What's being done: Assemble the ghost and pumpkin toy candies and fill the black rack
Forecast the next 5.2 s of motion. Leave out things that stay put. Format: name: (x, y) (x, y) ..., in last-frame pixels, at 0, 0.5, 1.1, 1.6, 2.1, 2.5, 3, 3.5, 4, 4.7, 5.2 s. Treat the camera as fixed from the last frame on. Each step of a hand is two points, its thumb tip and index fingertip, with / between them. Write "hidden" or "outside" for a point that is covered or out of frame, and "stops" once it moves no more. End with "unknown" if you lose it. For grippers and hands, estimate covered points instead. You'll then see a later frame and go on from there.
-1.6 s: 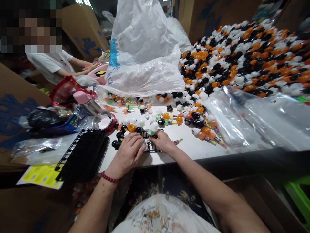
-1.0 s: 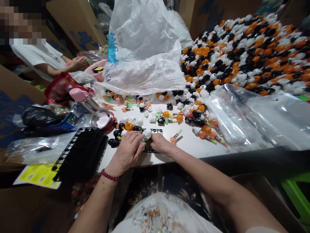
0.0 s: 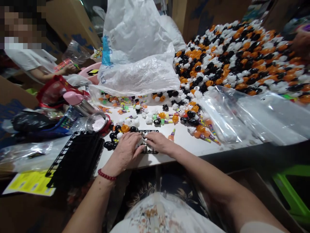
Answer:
black plastic grid rack: (147, 142) (145, 146) (144, 146) (144, 145) (145, 146) (144, 147) (143, 145) (142, 149) stops
white ghost candy with green collar: (137, 144) (132, 150) stops
white ghost candy with orange collar: (171, 137) (176, 144) (150, 132) (147, 130) (145, 135) (142, 136) (140, 138) (137, 139) stops
black toy candy with green collar: (157, 122) (157, 122) (157, 122) (157, 122) (157, 122) (157, 122) (157, 122) (149, 128) (143, 133) (143, 133) (145, 132)
left hand: (144, 145)/(144, 138) (140, 150)/(142, 141) (137, 143)/(141, 137) (136, 142)/(140, 135) (136, 140)/(141, 137) (137, 140)/(141, 135) (138, 138)/(142, 134) (138, 134)/(141, 132) (137, 132)/(140, 127) (138, 132)/(140, 132) (136, 130)/(138, 132)
right hand: (149, 140)/(146, 139) (178, 136)/(174, 136) (148, 139)/(148, 137) (151, 135)/(150, 136) (148, 132)/(148, 131) (135, 128)/(134, 132) (170, 122)/(167, 121) (143, 136)/(143, 137) (144, 138)/(140, 135) (143, 138)/(141, 136) (143, 137)/(144, 134)

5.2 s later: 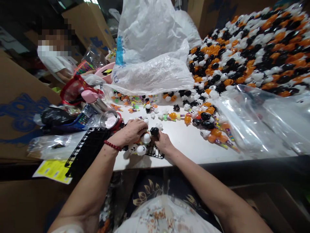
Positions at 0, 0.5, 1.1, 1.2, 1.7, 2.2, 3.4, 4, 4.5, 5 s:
black toy candy with green collar: (155, 132) (155, 132) (152, 132) (154, 130) (153, 133) (154, 132) (151, 137) hidden hidden (149, 135)
white ghost candy with orange collar: (207, 135) (207, 135) (207, 135) (207, 135) (207, 135) (207, 135) (207, 135) (207, 135) (207, 135) (154, 130)
left hand: (146, 129)/(147, 132) (147, 129)/(149, 131) (146, 130)/(150, 131) (146, 130)/(150, 130) (146, 131)/(151, 130) (146, 132)/(150, 132) (152, 138)/(154, 136) (149, 136)/(153, 132) (153, 139)/(155, 135) (150, 136)/(151, 134)
right hand: (152, 137)/(152, 134) (152, 139)/(151, 136) (153, 138)/(151, 138) (153, 138)/(151, 137) (152, 138)/(152, 138) (153, 139)/(151, 137) (150, 139)/(149, 138) (174, 140)/(171, 136) (212, 143)/(210, 140) (155, 126)/(153, 126)

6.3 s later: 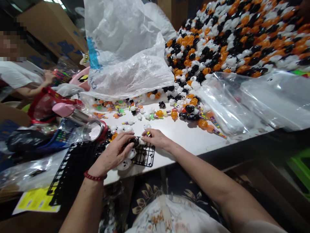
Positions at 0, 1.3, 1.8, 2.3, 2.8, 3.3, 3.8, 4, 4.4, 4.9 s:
black plastic grid rack: (141, 154) (144, 148) (141, 148) (138, 149) (137, 149) (133, 153) (130, 157) (130, 158) (130, 159) (129, 163)
white ghost candy with orange collar: (144, 138) (143, 128) (141, 131) (141, 132) (140, 132) (138, 135) (137, 138) (136, 139) (136, 137) (136, 141)
left hand: (133, 144)/(137, 139) (123, 147)/(132, 139) (125, 151)/(134, 143) (127, 149)/(134, 147) (127, 142)/(132, 141) (124, 140)/(126, 141) (124, 144)/(125, 146) (123, 143)/(127, 142) (121, 147)/(124, 147) (123, 143)/(127, 140)
right hand: (142, 137)/(142, 136) (143, 127)/(143, 125) (142, 129)/(143, 128) (140, 128)/(144, 128) (140, 129)/(142, 129) (137, 139)/(137, 136) (137, 142)/(136, 139) (136, 141)/(136, 139) (136, 141)/(135, 138) (135, 144)/(134, 138)

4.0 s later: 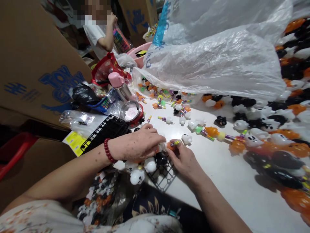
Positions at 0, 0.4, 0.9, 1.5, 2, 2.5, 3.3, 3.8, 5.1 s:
black plastic grid rack: (159, 173) (158, 171) (155, 172) (154, 171) (151, 171) (150, 168) (149, 166) stops
white ghost candy with orange collar: (170, 146) (171, 145) (169, 147) (163, 141) (157, 139) (155, 139) hidden hidden hidden
left hand: (157, 148)/(163, 148) (154, 150)/(156, 151) (159, 150)/(163, 145) (156, 154)/(158, 148) (151, 149)/(159, 140) (153, 142)/(158, 129) (162, 149)/(158, 145) (152, 145)/(155, 146) (148, 142)/(153, 137)
right hand: (169, 149)/(169, 144) (169, 149)/(169, 144) (167, 151)/(167, 143) (161, 146)/(160, 143) (159, 144)/(152, 138) (157, 148)/(152, 138) (158, 144)/(155, 142) (159, 146)/(156, 146) (156, 150)/(153, 141)

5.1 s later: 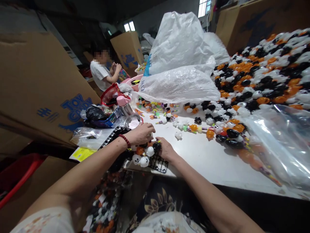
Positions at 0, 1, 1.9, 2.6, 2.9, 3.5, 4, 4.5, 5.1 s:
black plastic grid rack: (155, 161) (155, 160) (153, 154) (155, 156) stops
orange pumpkin toy candy: (255, 163) (255, 163) (258, 161) (187, 141) (174, 141) (179, 140) (158, 133) (156, 133) (154, 132)
left hand: (152, 138)/(155, 135) (152, 145)/(156, 138) (153, 147)/(156, 142) (154, 150)/(156, 145) (154, 150)/(156, 145) (155, 150)/(157, 145) (154, 149)/(158, 144) stops
right hand: (158, 148)/(155, 141) (156, 146)/(150, 144) (257, 165)/(256, 160) (190, 155)/(187, 155) (181, 152)/(179, 151) (175, 149)/(177, 148) (155, 143)/(154, 140) stops

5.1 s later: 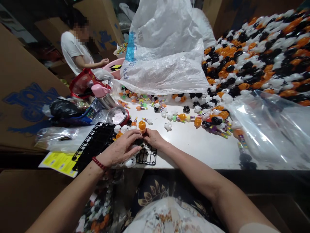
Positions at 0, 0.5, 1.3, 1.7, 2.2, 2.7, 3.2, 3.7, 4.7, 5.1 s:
black plastic grid rack: (143, 153) (146, 154) (147, 153) (147, 154) (146, 154) (145, 154) (149, 154) (145, 150) (145, 150) (148, 148)
orange pumpkin toy candy: (142, 126) (143, 127) (148, 124) (148, 126) (145, 130) (144, 131) (143, 131) (141, 130) (141, 130) hidden
black toy candy with black collar: (246, 160) (246, 160) (246, 160) (246, 160) (246, 160) (246, 160) (246, 160) (239, 162) (180, 144) (166, 132)
left hand: (140, 147)/(145, 139) (141, 147)/(146, 137) (144, 146)/(148, 136) (144, 146)/(148, 136) (141, 145)/(147, 133) (147, 137)/(149, 127) (154, 148)/(160, 135) (163, 168)/(159, 152) (165, 163)/(165, 149) (157, 138)/(157, 132)
right hand: (144, 138)/(141, 134) (146, 137)/(144, 134) (147, 137)/(146, 134) (148, 137)/(146, 135) (148, 138)/(145, 135) (149, 138)/(147, 139) (155, 142)/(151, 136) (247, 166)/(237, 149) (187, 153)/(185, 151) (160, 141)/(161, 139)

